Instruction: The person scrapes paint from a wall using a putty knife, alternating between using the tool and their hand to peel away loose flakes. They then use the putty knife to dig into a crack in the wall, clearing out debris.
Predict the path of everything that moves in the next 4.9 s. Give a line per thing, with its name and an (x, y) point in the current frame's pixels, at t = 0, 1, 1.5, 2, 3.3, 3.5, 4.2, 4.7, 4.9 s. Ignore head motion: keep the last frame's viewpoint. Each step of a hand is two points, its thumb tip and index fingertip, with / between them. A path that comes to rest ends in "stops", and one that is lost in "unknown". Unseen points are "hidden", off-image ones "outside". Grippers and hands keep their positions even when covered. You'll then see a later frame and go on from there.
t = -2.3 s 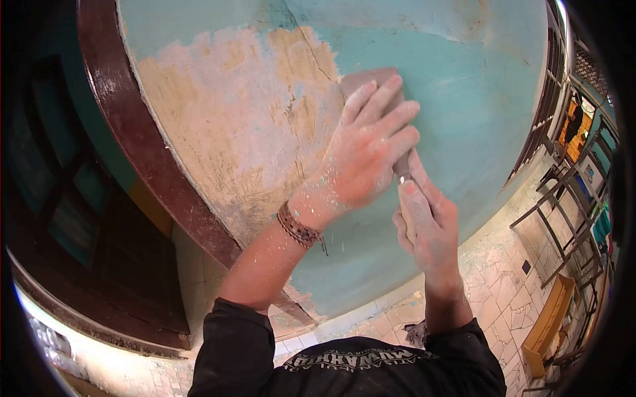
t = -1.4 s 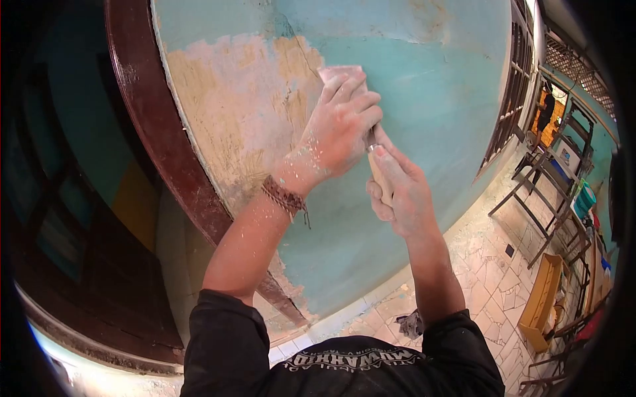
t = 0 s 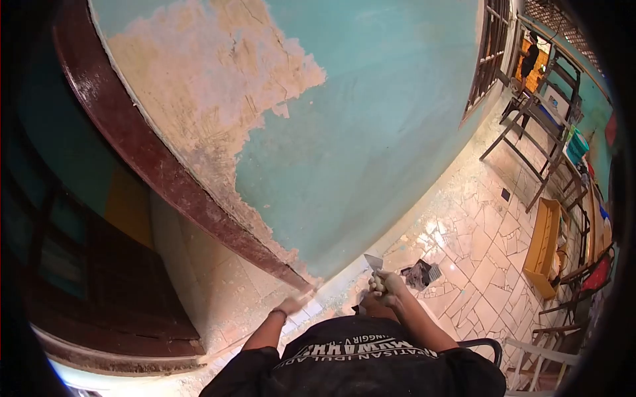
putty knife with wooden handle: (377, 271) (308, 180) (304, 137) (323, 131) (332, 113) (338, 129) (341, 126) (344, 122) (343, 117)
left hand: (307, 301)/(305, 297) (318, 212)/(299, 202) (322, 171)/(310, 173) (363, 166)/(334, 199) (354, 153)/(342, 178) (375, 166)/(358, 187) (376, 158)/(363, 182) (379, 156)/(365, 182) (372, 153)/(361, 178)
right hand: (376, 268)/(371, 274) (324, 174)/(314, 153) (279, 136)/(305, 132) (297, 133)/(321, 129) (321, 121)/(328, 109) (321, 124)/(334, 120) (326, 129)/(335, 119) (328, 129)/(335, 117) (328, 117)/(340, 108)

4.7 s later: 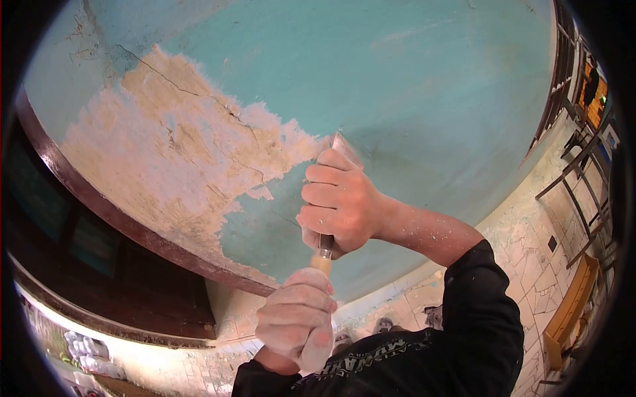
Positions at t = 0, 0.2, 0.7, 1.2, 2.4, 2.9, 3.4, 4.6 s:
putty knife with wooden handle: (327, 238) (329, 228) (332, 254) (349, 299) (407, 273) (433, 253) (403, 253) (373, 192)
left hand: (336, 324)/(320, 332) (335, 310)/(322, 322) (342, 318)/(329, 323) (351, 306)/(335, 294) (404, 88)/(403, 3) (344, 197)/(345, 140) (299, 230)/(284, 189) (370, 176)/(388, 135)
right hand: (315, 230)/(323, 218) (318, 213)/(331, 208) (319, 236)/(329, 238) (350, 310)/(349, 295) (407, 302)/(409, 275) (431, 284)/(436, 256) (407, 281)/(414, 244) (379, 212)/(372, 153)

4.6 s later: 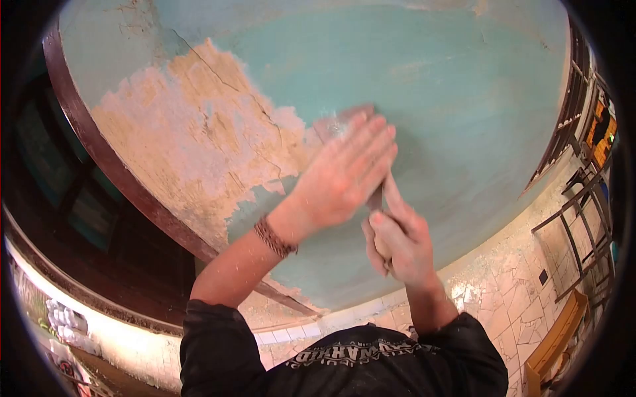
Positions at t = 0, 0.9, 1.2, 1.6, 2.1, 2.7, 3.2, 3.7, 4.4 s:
putty knife with wooden handle: (375, 198) (368, 219) (364, 223) (361, 207) (357, 209) (346, 208) (345, 207) (334, 189) (324, 183)
left hand: (374, 184)/(394, 151) (368, 197)/(373, 182) (364, 202)/(367, 188) (361, 183)/(364, 170) (357, 185)/(360, 171) (348, 185)/(351, 167) (345, 181)/(349, 166) (337, 161)/(342, 144) (330, 148)/(332, 139)
right hand: (378, 216)/(378, 164) (373, 235)/(374, 193) (371, 246)/(369, 206) (367, 229)/(366, 188) (361, 225)/(359, 188) (350, 229)/(350, 183) (345, 223)/(351, 174) (337, 218)/(347, 166) (323, 207)/(332, 150)

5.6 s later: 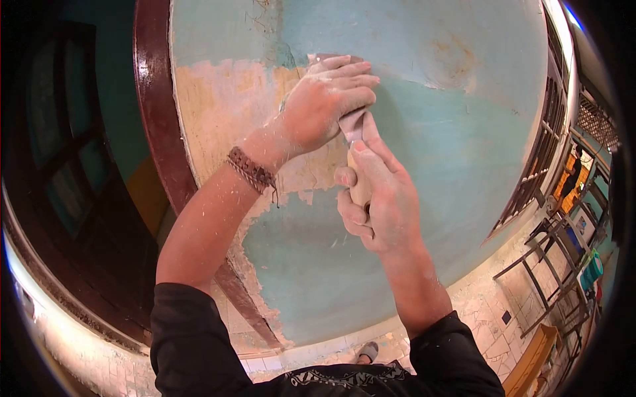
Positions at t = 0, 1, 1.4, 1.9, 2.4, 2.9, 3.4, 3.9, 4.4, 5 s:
putty knife with wooden handle: (352, 128) (354, 139) (363, 198) (366, 196) (368, 189) (343, 232) (353, 253) (370, 221) (374, 227) (377, 207)
left hand: (361, 108)/(360, 102) (357, 119)/(362, 114) (365, 181)/(370, 174) (367, 170)/(369, 161) (371, 173)/(373, 165) (346, 212)/(350, 205) (355, 236)/(359, 228) (375, 206)/(378, 196) (377, 207)/(378, 198) (379, 188)/(384, 179)
right hand: (366, 152)/(359, 124) (359, 168)/(353, 141) (367, 215)/(367, 189) (370, 205)/(369, 177) (374, 207)/(370, 180) (348, 245)/(343, 218) (358, 262)/(356, 239) (372, 236)/(369, 215) (377, 233)/(377, 209) (381, 222)/(380, 197)

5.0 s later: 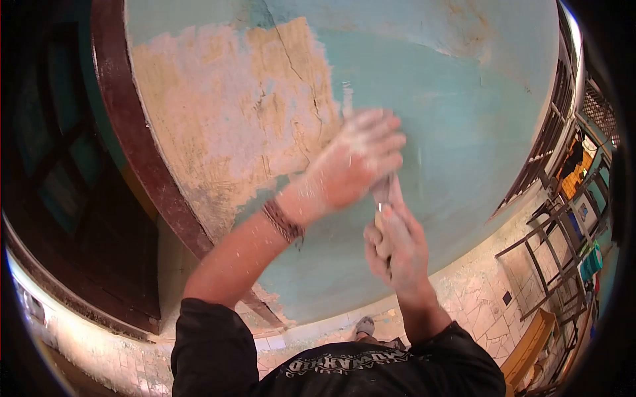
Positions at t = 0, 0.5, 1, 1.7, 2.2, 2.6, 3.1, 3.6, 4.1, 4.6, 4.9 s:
putty knife with wooden handle: (381, 193) (379, 176) (392, 134) (391, 126) (391, 146) (382, 183) (380, 192) (381, 159) (381, 175) (389, 117) (393, 131)
left hand: (382, 170)/(389, 159) (382, 153)/(387, 147) (390, 111)/(397, 102) (397, 105)/(399, 98) (391, 128)/(397, 122) (383, 166)/(388, 159) (381, 169)/(385, 161) (382, 136)/(388, 128) (379, 150)/(389, 141) (386, 101)/(392, 94) (391, 105)/(394, 101)
right hand: (386, 211)/(384, 179) (385, 186)/(384, 155) (395, 162)/(391, 135) (402, 150)/(396, 119) (402, 171)/(396, 137) (389, 207)/(386, 174) (385, 206)/(385, 173) (390, 178)/(386, 145) (391, 185)/(389, 149) (398, 146)/(392, 113) (408, 152)/(396, 120)

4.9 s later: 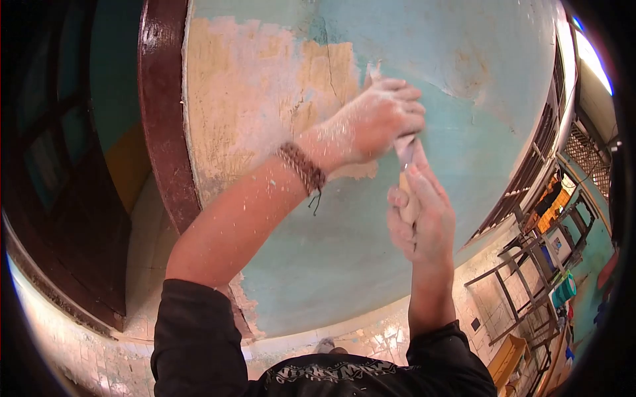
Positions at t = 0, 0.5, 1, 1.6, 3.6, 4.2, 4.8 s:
putty knife with wooden handle: (404, 152) (400, 170) (397, 148) (397, 152) (372, 334) (371, 277) (386, 231)
left hand: (404, 131)/(407, 127) (402, 150)/(405, 146) (399, 129)/(405, 124) (398, 132)/(402, 129) (255, 361)/(244, 358) (344, 275)/(346, 277) (383, 197)/(384, 207)
right hand: (419, 168)/(407, 143) (409, 188)/(398, 161) (413, 171)/(396, 145) (413, 166)/(398, 138) (372, 338)/(373, 328) (384, 291)/(367, 278) (393, 247)/(374, 231)

